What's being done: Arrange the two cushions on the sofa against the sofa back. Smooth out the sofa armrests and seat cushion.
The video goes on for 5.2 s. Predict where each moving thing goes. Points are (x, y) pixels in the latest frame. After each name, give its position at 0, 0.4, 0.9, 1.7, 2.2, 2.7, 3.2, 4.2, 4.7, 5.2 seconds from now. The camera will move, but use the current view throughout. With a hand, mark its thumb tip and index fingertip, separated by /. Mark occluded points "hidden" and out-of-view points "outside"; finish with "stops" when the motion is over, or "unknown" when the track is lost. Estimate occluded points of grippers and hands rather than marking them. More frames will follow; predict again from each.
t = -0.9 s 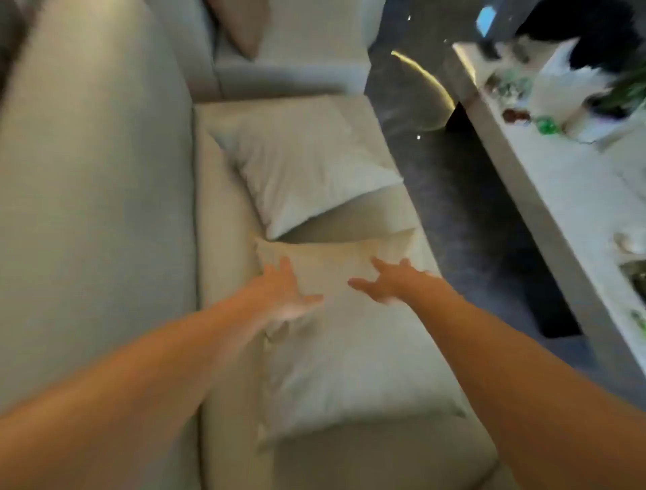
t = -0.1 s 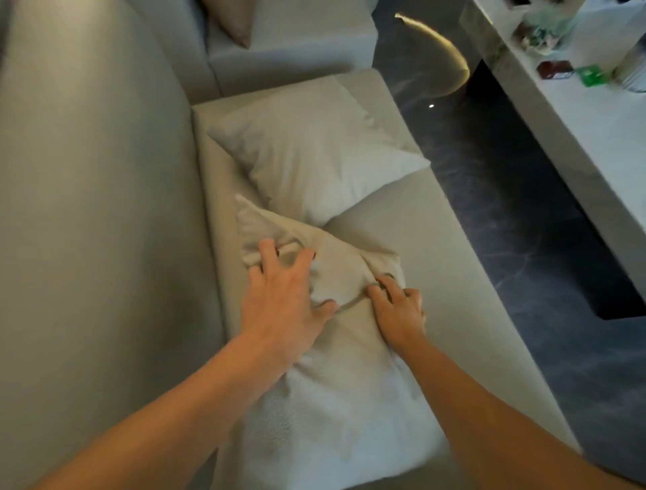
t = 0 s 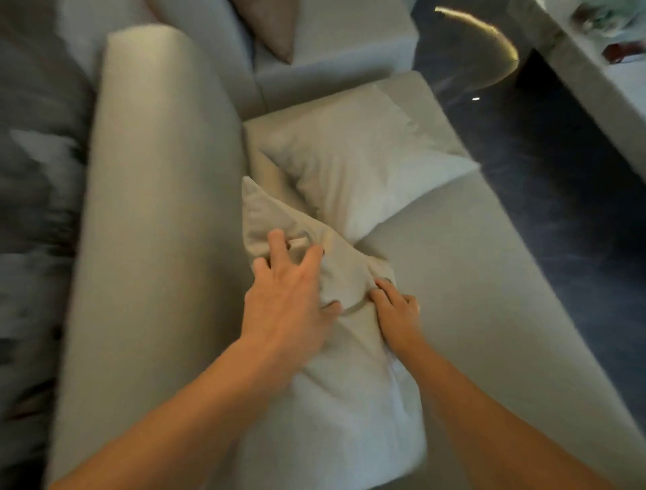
cream square cushion: (328, 359) (278, 354) (254, 376) stops
cream square cushion: (363, 160) (363, 160) (363, 160) (358, 130) (255, 145) (237, 139) (224, 126) stops
cream curved sofa section: (444, 323) (444, 323) (444, 323) (444, 323) (444, 323) (444, 323) (444, 323) (407, 469) outside (398, 471)
left hand: (344, 299)/(323, 245) (306, 301)/(277, 248) (355, 192)/(330, 172) (347, 149)/(342, 124) (270, 173)/(252, 131) (259, 172)/(251, 134) (158, 240)/(179, 249) outside outside outside
right hand: (373, 288)/(367, 281) (319, 293)/(315, 287) (371, 158)/(387, 135) (377, 154)/(401, 148) (283, 177)/(298, 178) (334, 275)/(344, 262) (346, 352)/(365, 325) outside outside outside

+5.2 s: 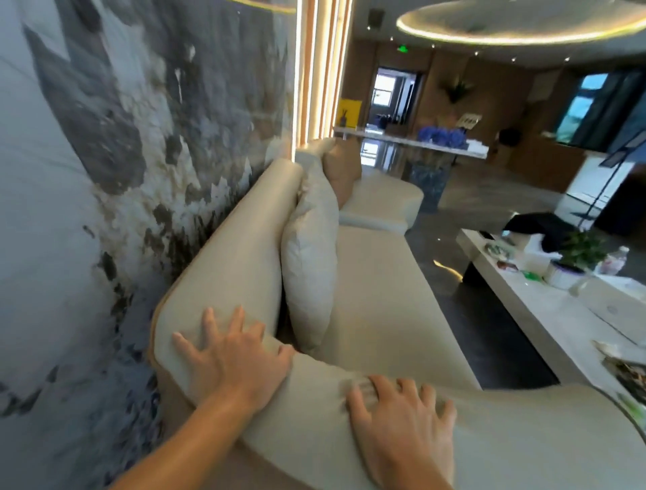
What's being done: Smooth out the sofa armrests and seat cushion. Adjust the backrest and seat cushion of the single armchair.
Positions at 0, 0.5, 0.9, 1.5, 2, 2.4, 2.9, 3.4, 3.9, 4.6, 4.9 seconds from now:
cream curved sofa section: (353, 313) (347, 295) (343, 281) (339, 290) stops
left hand: (286, 343)/(263, 331) (275, 296)/(259, 288) (260, 265)/(251, 260) (241, 268)/(245, 260) (180, 380)/(161, 383) unknown
right hand: (351, 386)/(366, 376) (326, 326)/(341, 329) (305, 294)/(319, 304) (299, 290)/(308, 302) outside unknown

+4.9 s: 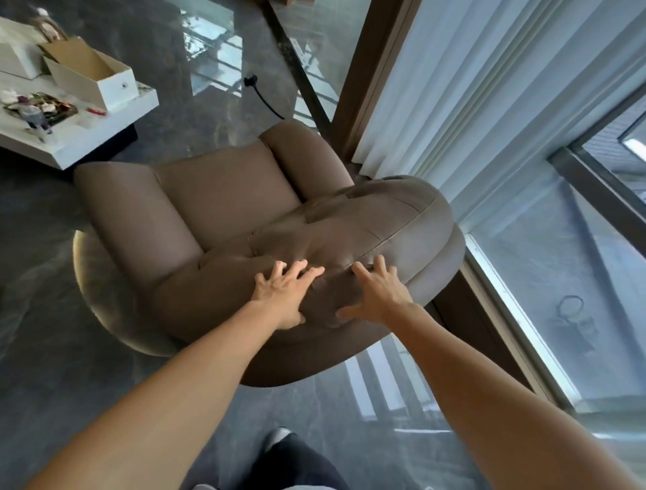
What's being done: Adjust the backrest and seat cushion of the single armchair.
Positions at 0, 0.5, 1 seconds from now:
brown leather armchair: (283, 248) (266, 250) (225, 252)
left hand: (301, 318)/(320, 268) (153, 296)/(186, 264) (20, 236)/(47, 210)
right hand: (339, 314)/(351, 265) (212, 316)/(214, 271) (31, 259)/(63, 227)

